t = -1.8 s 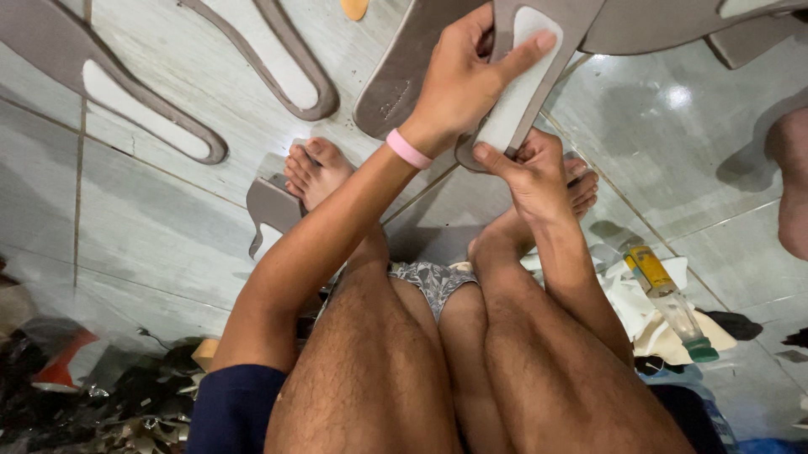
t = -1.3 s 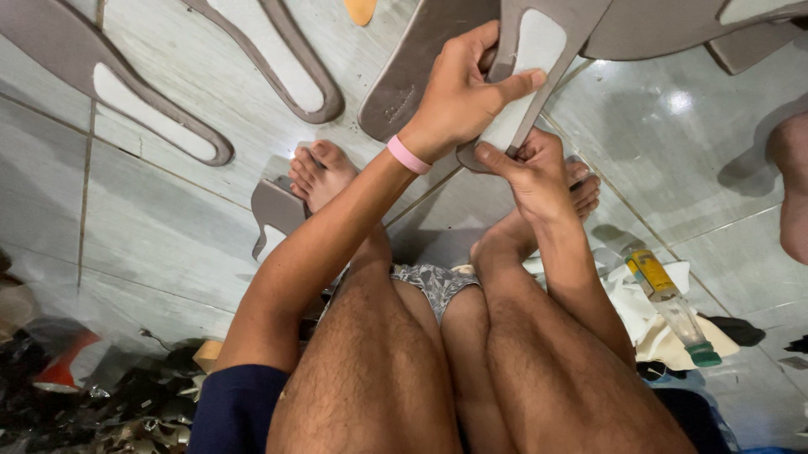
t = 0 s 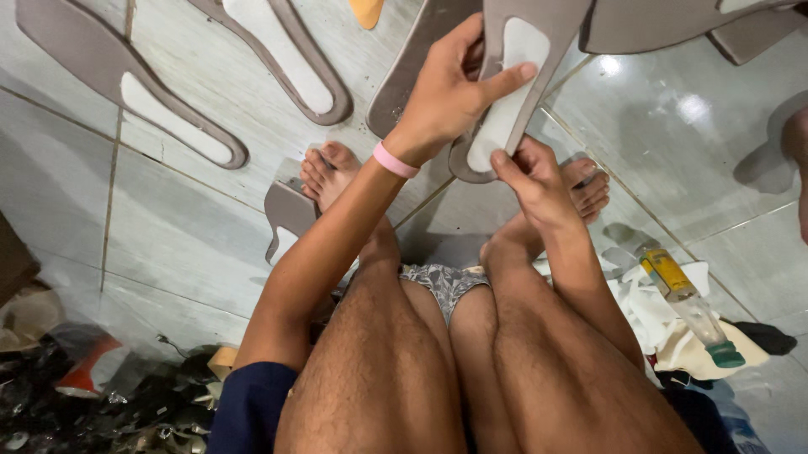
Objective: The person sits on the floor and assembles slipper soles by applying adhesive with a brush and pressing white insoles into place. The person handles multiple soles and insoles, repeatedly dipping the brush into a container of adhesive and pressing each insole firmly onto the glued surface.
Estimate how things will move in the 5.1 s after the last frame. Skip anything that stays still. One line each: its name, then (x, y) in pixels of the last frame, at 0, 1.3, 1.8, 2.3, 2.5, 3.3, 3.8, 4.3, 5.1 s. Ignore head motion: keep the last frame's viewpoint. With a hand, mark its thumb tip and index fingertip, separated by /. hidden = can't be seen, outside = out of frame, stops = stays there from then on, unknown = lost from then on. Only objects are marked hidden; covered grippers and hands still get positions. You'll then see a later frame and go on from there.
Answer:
taupe slipper sole with white pad: (524, 63) (186, 190) hidden hidden hidden hidden hidden hidden hidden
white insole pad: hidden hidden hidden hidden hidden hidden (573, 375) (590, 393) (544, 308)
left hand: (531, 65)/(528, 32) (289, 224)/(221, 198) (274, 186)/(234, 132) (408, 118)/(469, 87) (486, 186)/(532, 197) (536, 281)/(562, 275) (541, 281)/(563, 271) (549, 284)/(567, 272) (548, 283)/(568, 274)
right hand: (498, 153)/(486, 144) (526, 148)/(507, 150) (544, 192)/(525, 183) (612, 374)/(615, 374) (597, 376)/(592, 365) (539, 291)/(553, 275) (589, 380)/(590, 380) (617, 400)/(622, 397) (537, 282)/(551, 264)

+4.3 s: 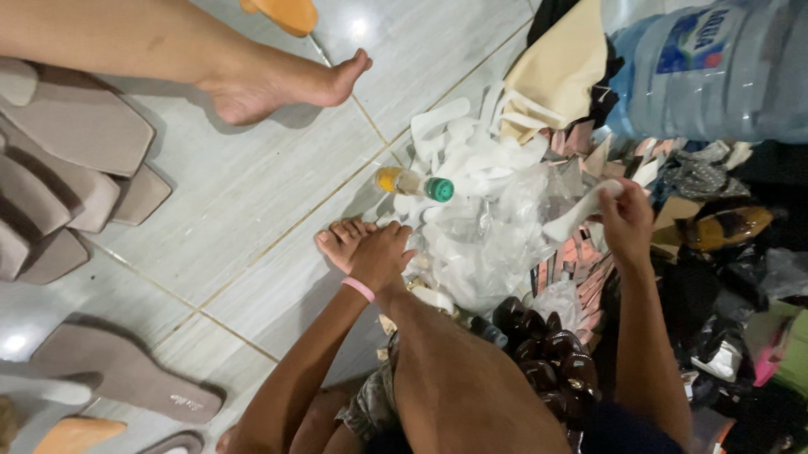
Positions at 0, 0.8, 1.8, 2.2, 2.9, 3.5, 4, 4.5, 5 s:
white insole pad: hidden hidden hidden hidden hidden hidden (584, 210) (509, 245) (333, 309)
white insole pad: (581, 211) (461, 244) (588, 218) (558, 208) hidden hidden hidden hidden hidden
clear plastic bag of white pads: (492, 235) (492, 239) (496, 237) (496, 237) (489, 239) (474, 230) stops
left hand: (420, 250)/(413, 229) (417, 252)/(411, 231) (413, 247)/(411, 225) (416, 245)/(413, 223) (416, 246)/(414, 223) (414, 248)/(411, 227) (414, 247)/(412, 225) (489, 275)/(488, 230) (294, 373)/(292, 352)
right hand: (596, 185)/(599, 173) (426, 251)/(420, 224) (601, 194)/(588, 186) (554, 203)/(547, 194) (503, 209)/(497, 204) (509, 209)/(525, 204) (622, 196)/(622, 204) (541, 225)/(551, 219) (368, 278)/(365, 270)

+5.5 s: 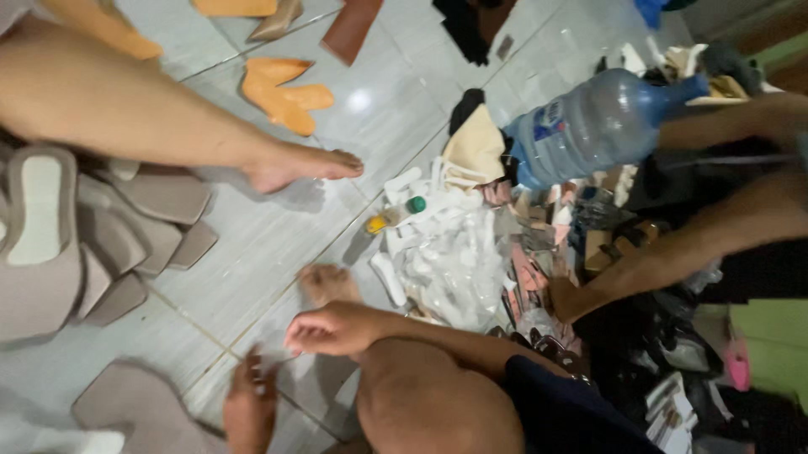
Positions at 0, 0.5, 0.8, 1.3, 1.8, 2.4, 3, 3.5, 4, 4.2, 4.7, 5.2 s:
taupe slipper sole with logo: (141, 410) (141, 410) (141, 410) (141, 410) (141, 410) (142, 401) (165, 366) (169, 360) (148, 359) (149, 361) (129, 358) (128, 356)
white insole pad: (305, 346) (277, 347) (248, 370) stops
glue brush with red-tipped handle: outside outside outside outside outside outside outside outside outside outside (69, 284) (172, 349)
left hand: (274, 365)/(253, 344) (158, 406)/(113, 427) outside outside outside (205, 397)/(147, 437) (255, 366)/(184, 392) (267, 376)/(196, 382) (257, 366)/(182, 386) (262, 370)/(181, 387) (244, 367)/(169, 395) (244, 365)/(176, 390)
right hand: (294, 353)/(285, 349) (263, 328)/(256, 326) (67, 364)/(59, 352) outside outside outside outside outside outside outside (71, 291)/(63, 284) (180, 349)/(161, 354)

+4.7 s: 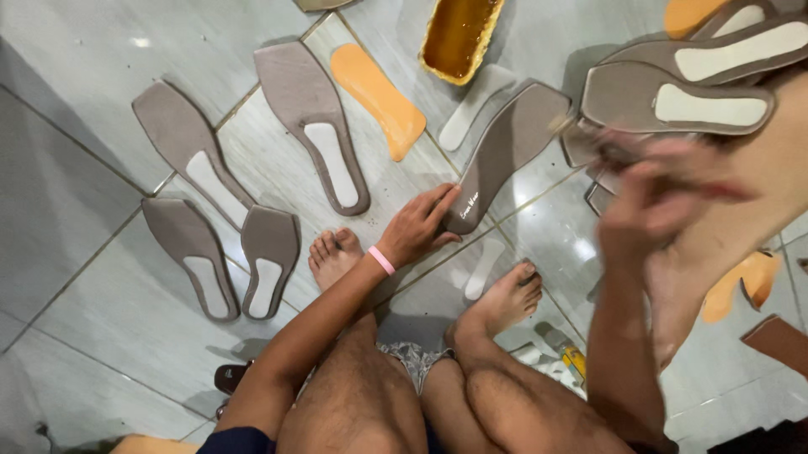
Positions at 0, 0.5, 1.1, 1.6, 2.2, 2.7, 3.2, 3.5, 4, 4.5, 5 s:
glue brush with red-tipped handle: (650, 158) (503, 189) (486, 218) (510, 185) (501, 192) (476, 236) (488, 216) (526, 177) (532, 164) (482, 228) (484, 211)
right hand: (640, 157)/(649, 151) (500, 194)/(505, 183) (481, 221)/(485, 209) (504, 189)/(509, 179) (492, 193)/(502, 183) (483, 228)/(482, 218) (486, 213)/(489, 205) (518, 178)/(527, 170) (523, 163)/(535, 154) (483, 230)/(486, 221) (483, 212)/(489, 200)

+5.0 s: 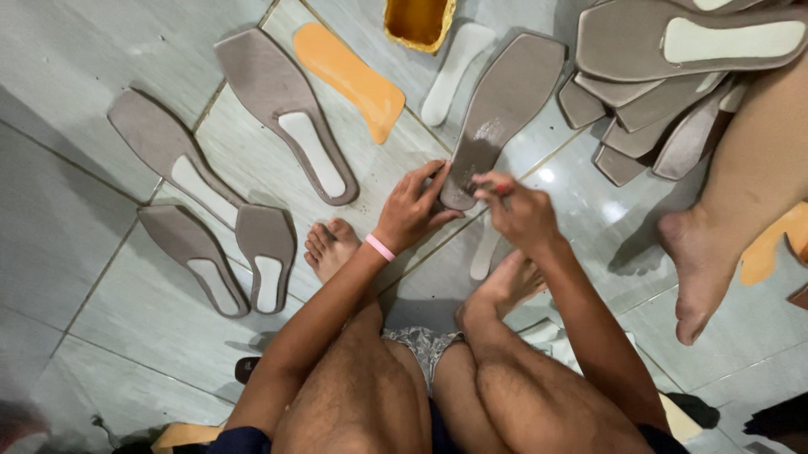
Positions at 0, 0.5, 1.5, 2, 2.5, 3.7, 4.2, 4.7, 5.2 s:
white insole pad: (484, 252) (484, 252) (484, 252) (484, 252) (495, 253) (515, 167) (490, 150) (484, 153) (481, 151)
glue brush with red-tipped handle: (486, 187) (568, 99) (460, 16) stops
left hand: (459, 216)/(448, 162) (459, 217)/(450, 162) (462, 215)/(451, 158) (463, 213)/(451, 159) (459, 214)/(444, 164) (465, 221)/(460, 183) (441, 215)/(464, 196) (442, 212)/(464, 191) (442, 211)/(460, 190)
right hand: (485, 188)/(489, 174) (567, 92)/(608, 50) outside (536, 104)/(553, 85) (488, 242)/(505, 221) (539, 152)/(539, 145) (516, 127)/(516, 117) (505, 129)/(510, 120) (497, 132)/(511, 114)

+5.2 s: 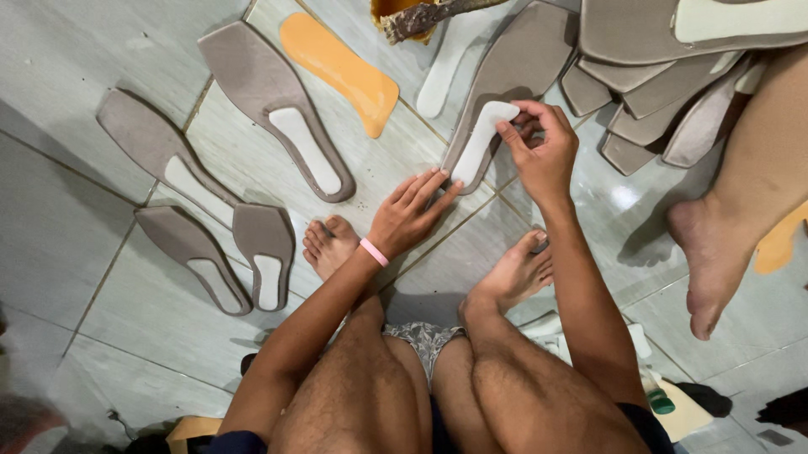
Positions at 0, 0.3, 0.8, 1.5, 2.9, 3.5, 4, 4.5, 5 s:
left hand: (442, 204)/(459, 182) (443, 203)/(458, 181) (442, 200)/(440, 166) (441, 200)/(438, 165) (459, 170)/(467, 141) (458, 169)/(471, 134) (452, 166)/(491, 125) (455, 166)/(490, 120) (455, 167)/(488, 119)
right hand: (497, 121)/(511, 102) (493, 120)/(509, 97) (481, 172)/(510, 131) (469, 183)/(493, 142) (471, 185)/(494, 144) (468, 184)/(490, 142) stops

